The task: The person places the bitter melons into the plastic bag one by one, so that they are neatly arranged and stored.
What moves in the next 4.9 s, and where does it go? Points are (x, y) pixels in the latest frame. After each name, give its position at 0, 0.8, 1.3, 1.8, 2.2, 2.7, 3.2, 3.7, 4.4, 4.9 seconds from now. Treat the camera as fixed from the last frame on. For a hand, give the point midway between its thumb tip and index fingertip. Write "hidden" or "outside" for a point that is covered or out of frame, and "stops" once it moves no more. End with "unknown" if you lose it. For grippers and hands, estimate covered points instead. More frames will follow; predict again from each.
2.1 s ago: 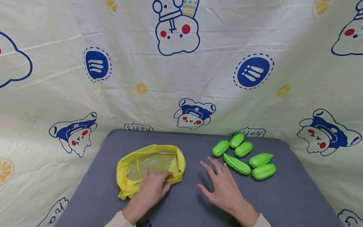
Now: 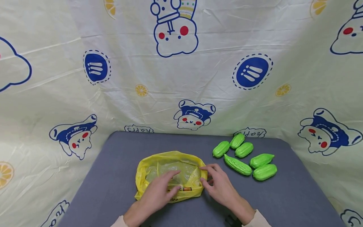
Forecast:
yellow plastic bag: (172, 175) (181, 177) (188, 179) (191, 180) stops
left hand: (187, 177) (162, 167) (168, 171) (171, 172) stops
right hand: (206, 173) (214, 173) (223, 177) (230, 173) (235, 167) (239, 163) stops

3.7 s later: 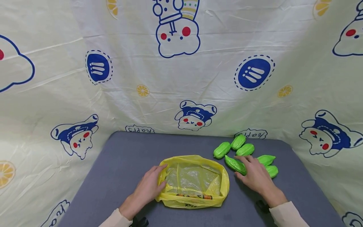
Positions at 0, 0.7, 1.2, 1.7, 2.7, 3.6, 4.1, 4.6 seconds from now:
long pointed green bitter melon: (237, 166) (237, 165) (238, 164) (236, 163) (231, 160) (220, 158) (210, 160) (199, 163)
right hand: (239, 165) (240, 164) (241, 164) (240, 162) (235, 158) (224, 157) (214, 158) (203, 161)

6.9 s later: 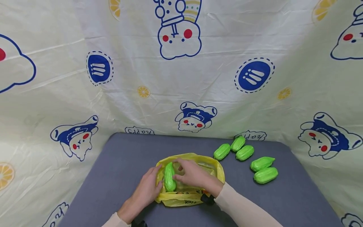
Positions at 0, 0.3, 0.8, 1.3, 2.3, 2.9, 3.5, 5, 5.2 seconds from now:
right hand: (179, 169) (182, 166) (195, 162) (208, 160) (237, 157) (258, 159) (270, 162) (271, 166) (270, 166)

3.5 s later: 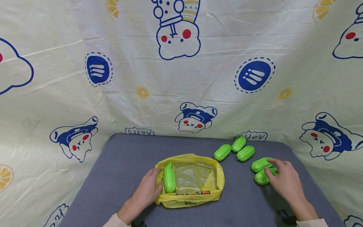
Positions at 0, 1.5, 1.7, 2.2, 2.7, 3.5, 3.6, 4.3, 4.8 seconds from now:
plump green bitter melon: (266, 177) (267, 176) (267, 176) (267, 177) (269, 178) (268, 176) (267, 175) (254, 171) (238, 171)
right hand: (271, 163) (272, 167) (271, 167) (271, 167) (273, 168) (274, 166) (272, 166) (256, 162) (240, 163)

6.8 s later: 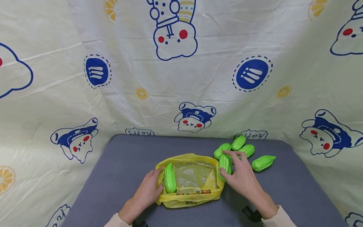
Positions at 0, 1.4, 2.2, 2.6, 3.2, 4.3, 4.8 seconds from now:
plump green bitter melon: (225, 167) (207, 166) (198, 166) (195, 166) (190, 167) (185, 173) (184, 175)
right hand: (226, 160) (209, 159) (200, 158) (197, 159) (191, 160) (186, 166) (185, 169)

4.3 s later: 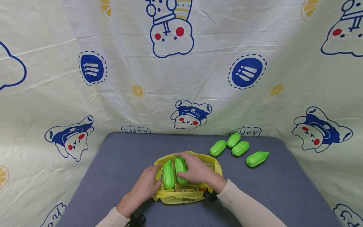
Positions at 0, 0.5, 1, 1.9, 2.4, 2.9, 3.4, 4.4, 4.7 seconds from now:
right hand: (183, 163) (182, 165) (182, 166) (185, 163) (192, 158) (201, 153) (211, 149) (243, 149) (251, 149)

